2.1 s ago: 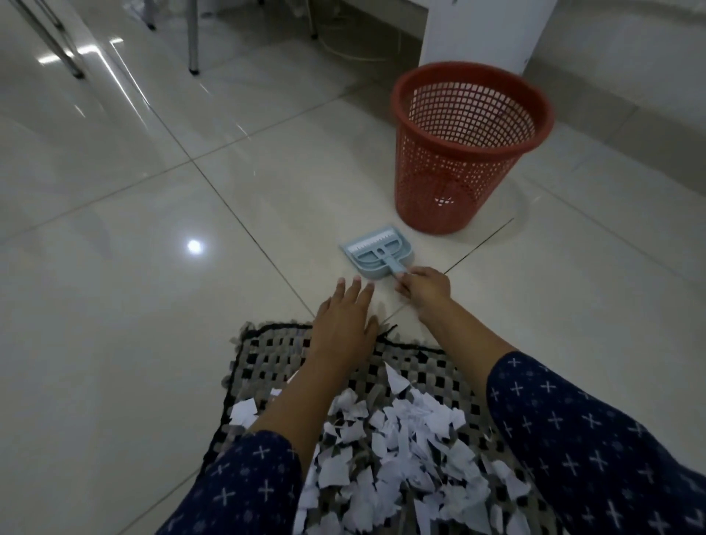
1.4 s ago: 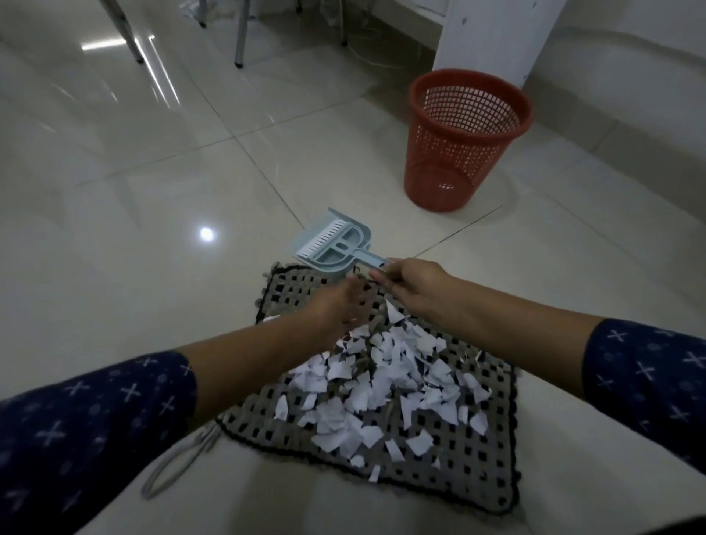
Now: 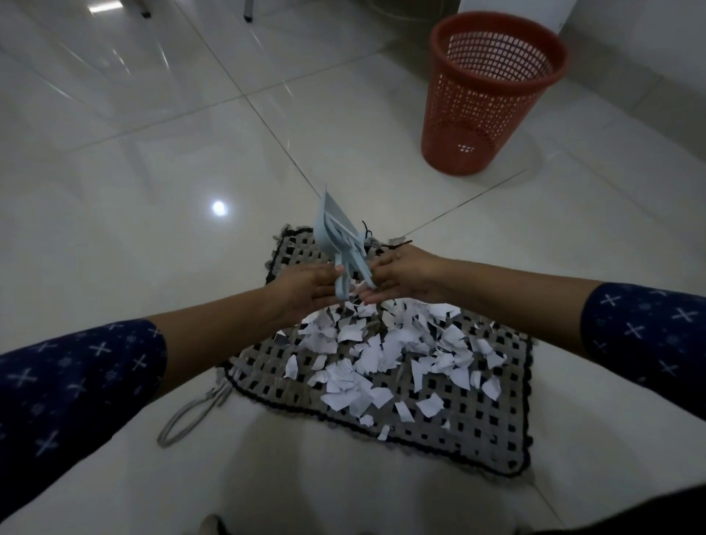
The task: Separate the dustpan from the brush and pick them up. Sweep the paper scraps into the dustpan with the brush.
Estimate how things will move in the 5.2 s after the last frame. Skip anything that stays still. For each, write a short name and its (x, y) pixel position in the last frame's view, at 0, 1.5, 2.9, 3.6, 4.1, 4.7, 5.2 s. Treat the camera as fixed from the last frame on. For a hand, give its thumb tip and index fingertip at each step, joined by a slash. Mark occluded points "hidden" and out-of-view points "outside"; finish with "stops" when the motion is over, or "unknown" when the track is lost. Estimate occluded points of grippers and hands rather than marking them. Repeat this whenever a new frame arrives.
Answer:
light blue dustpan: (331, 235) (261, 316) (219, 362) (215, 365) (209, 377) (215, 370) (219, 366)
small light blue hand brush: (347, 243) (390, 249) (317, 295) (317, 304) (262, 305) (271, 335) (327, 307)
pile of white paper scraps: (392, 353) (392, 353) (381, 347) (377, 357) (366, 367) (366, 367) (373, 367)
left hand: (343, 272)/(350, 274) (204, 344)/(217, 335) (146, 410)/(178, 379) (142, 411)/(177, 379) (138, 424)/(171, 390) (173, 410)/(177, 381) (171, 399)/(181, 372)
right hand: (369, 284)/(361, 283) (398, 241)/(407, 251) (331, 278)/(318, 277) (332, 289)/(320, 293) (284, 293)/(272, 294) (285, 303)/(289, 311) (344, 275)/(350, 287)

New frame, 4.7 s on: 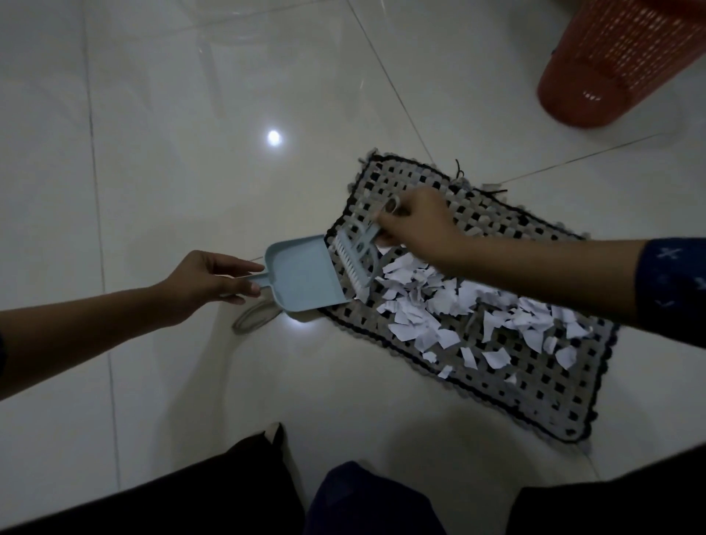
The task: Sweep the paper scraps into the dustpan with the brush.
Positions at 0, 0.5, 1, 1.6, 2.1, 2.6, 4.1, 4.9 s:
light blue dustpan: (301, 274) (303, 272) (301, 268) (324, 259) (368, 254) (373, 250) (365, 258) (383, 253)
small light blue hand brush: (360, 252) (418, 237) (376, 242) (387, 235) (498, 215) (461, 234) (469, 213) (496, 245)
pile of white paper scraps: (463, 306) (469, 303) (465, 306) (474, 305) (477, 287) (462, 285) stops
left hand: (261, 300)/(265, 276) (257, 291)/(268, 269) (256, 284)/(270, 262) (281, 273)/(294, 252) (325, 262)/(337, 243) (331, 259)/(342, 239) (330, 276)/(338, 254) (346, 269)/(353, 248)
right hand: (379, 223)/(380, 233) (443, 207)/(445, 222) (395, 212)/(399, 231) (415, 202)/(420, 221) (525, 187)/(522, 206) (468, 201)/(477, 224) (494, 182)/(489, 194) (518, 227)/(520, 251)

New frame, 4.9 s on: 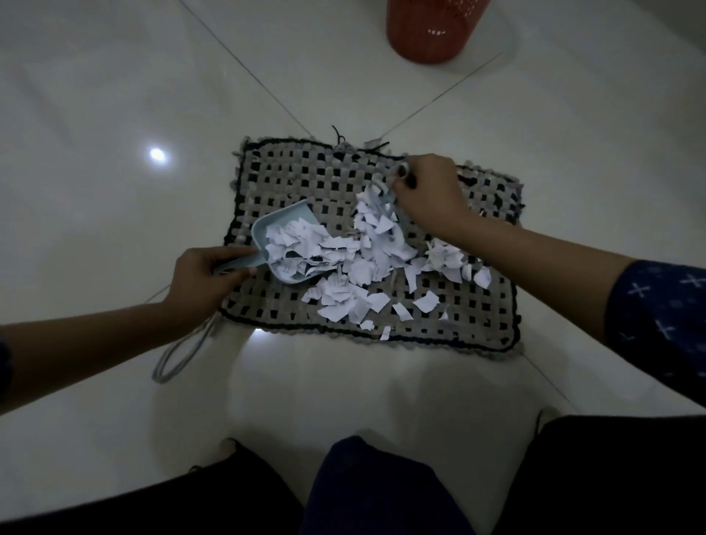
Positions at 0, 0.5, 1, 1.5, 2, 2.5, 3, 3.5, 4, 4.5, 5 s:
light blue dustpan: (285, 243) (286, 242) (284, 243) (282, 242) (287, 250) (278, 238) (280, 240) (283, 242) (281, 241) (285, 243) (285, 227)
small light blue hand brush: (387, 199) (400, 201) (343, 187) (343, 202) (340, 202) (375, 300) (380, 207) (388, 205) (369, 181) (327, 215) (334, 189)
pile of white paper scraps: (364, 254) (345, 249) (325, 247) (322, 242) (322, 258) (318, 252) (315, 241) (328, 232) (310, 235) (299, 240) (299, 223)
left hand: (252, 272)/(252, 248) (251, 269)/(248, 243) (248, 268)/(248, 244) (250, 269)/(247, 244) (251, 277)/(259, 251) (242, 263)/(249, 239) (243, 268)/(247, 242) (249, 267)/(247, 242) (248, 268)/(246, 243) (249, 258)/(250, 247) (240, 239)/(249, 233)
right hand: (400, 174)/(408, 197) (401, 168)/(407, 190) (355, 145)/(355, 160) (339, 176)/(346, 191) (344, 163)/(346, 170) (373, 269)/(367, 269) (389, 174)/(386, 172) (386, 172)/(390, 189) (376, 145)/(376, 159) (329, 183)/(338, 198) (344, 152)/(346, 163)

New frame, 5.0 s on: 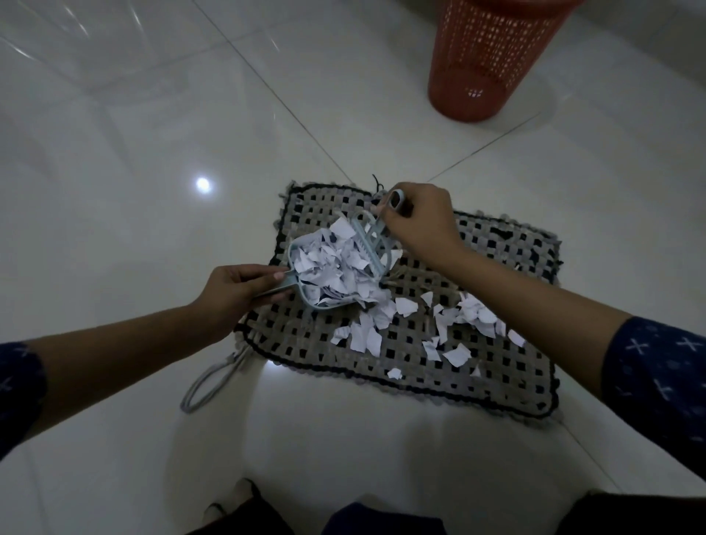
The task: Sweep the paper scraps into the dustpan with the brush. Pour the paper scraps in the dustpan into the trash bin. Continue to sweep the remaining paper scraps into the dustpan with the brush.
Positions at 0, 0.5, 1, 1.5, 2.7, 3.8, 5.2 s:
light blue dustpan: (323, 270) (339, 229) (389, 153) (461, 83) outside (477, 176) (393, 260)
small light blue hand brush: (373, 238) (396, 202) (461, 127) (533, 54) outside (520, 189) (455, 357)
pile of white paper scraps: (335, 266) (350, 229) (399, 150) (476, 76) hidden (450, 312) (434, 303)
left hand: (280, 279)/(288, 273) (289, 238)/(302, 233) (329, 158)/(343, 157) (400, 79)/(416, 79) outside (440, 163)/(438, 164) (351, 242)/(361, 243)
right hand: (385, 205)/(386, 215) (414, 162)/(409, 170) (496, 70)/(490, 79) outside outside (578, 157)/(567, 154) (465, 326)/(459, 329)

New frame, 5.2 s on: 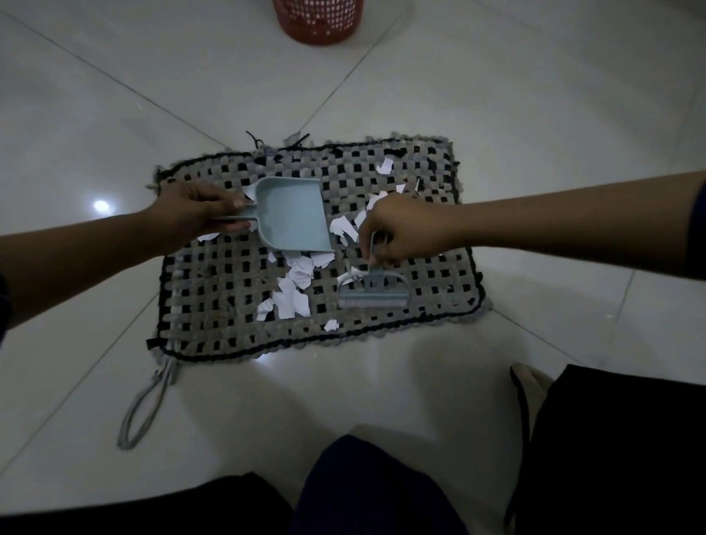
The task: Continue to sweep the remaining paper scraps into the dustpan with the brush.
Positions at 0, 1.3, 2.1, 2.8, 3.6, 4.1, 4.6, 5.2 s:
light blue dustpan: (289, 214) (206, 241) (169, 236) (132, 245) (138, 235) (119, 268) (172, 242) (137, 264)
small light blue hand brush: (374, 287) (322, 241) (283, 268) (222, 213) (259, 180) (201, 223) (267, 193) (263, 209)
pile of white paper scraps: (336, 243) (355, 227) (353, 227) (320, 225) (354, 218) stops
left hand: (236, 209)/(247, 207) (136, 244)/(151, 247) (97, 243)/(113, 245) (54, 255)/(71, 257) (60, 246)/(78, 245) (39, 279)/(59, 279) (95, 249)/(112, 248) (57, 275)/(75, 274)
right hand: (374, 253)/(371, 259) (327, 204)/(323, 209) (284, 239)/(281, 242) (247, 181)/(242, 187) (267, 142)/(264, 137) (235, 197)/(225, 206) (280, 164)/(272, 171) (264, 171)/(255, 187)

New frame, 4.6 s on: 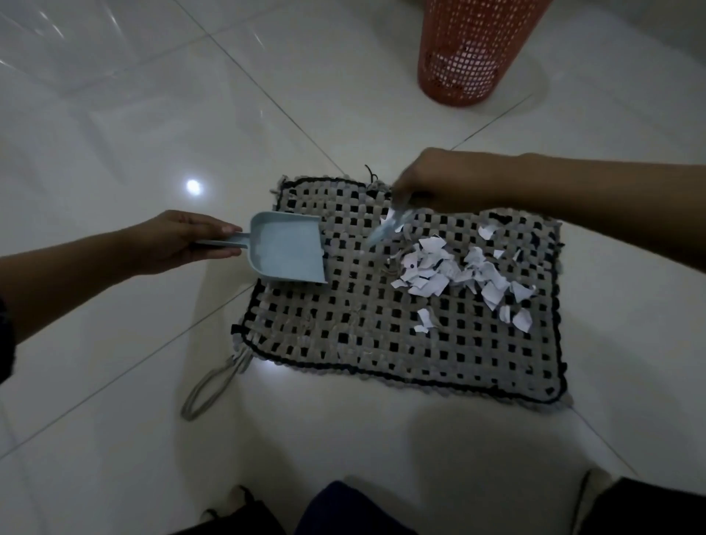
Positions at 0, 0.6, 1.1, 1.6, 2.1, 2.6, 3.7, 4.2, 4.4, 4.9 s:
light blue dustpan: (285, 247) (251, 257) (267, 255) (309, 256) (363, 260) (377, 265) (378, 276) (377, 278) (377, 280) (370, 285)
small light blue hand brush: (385, 229) (373, 241) (384, 264) (401, 213) (510, 208) (456, 249) (494, 299) (425, 270) (439, 258) (489, 274)
pile of white paper scraps: (458, 272) (458, 272) (453, 275) (456, 274) (456, 274) (454, 280) (422, 289) (398, 285) (399, 283) (391, 286)
left hand: (226, 236)/(240, 240) (190, 249)/(204, 252) (213, 250)/(223, 250) (254, 247)/(265, 250) (314, 248)/(325, 250) (329, 258)/(341, 261) (340, 279)/(345, 277) (340, 282)/(350, 279) (339, 284)/(353, 280) (327, 294)/(346, 291)
right hand: (407, 208)/(395, 211) (387, 208)/(373, 220) (402, 236)/(381, 244) (428, 214)/(416, 210) (539, 201)/(538, 199) (476, 234)/(475, 236) (513, 265)/(518, 277) (445, 252)/(442, 251) (468, 233)/(461, 231) (496, 257)/(493, 258)

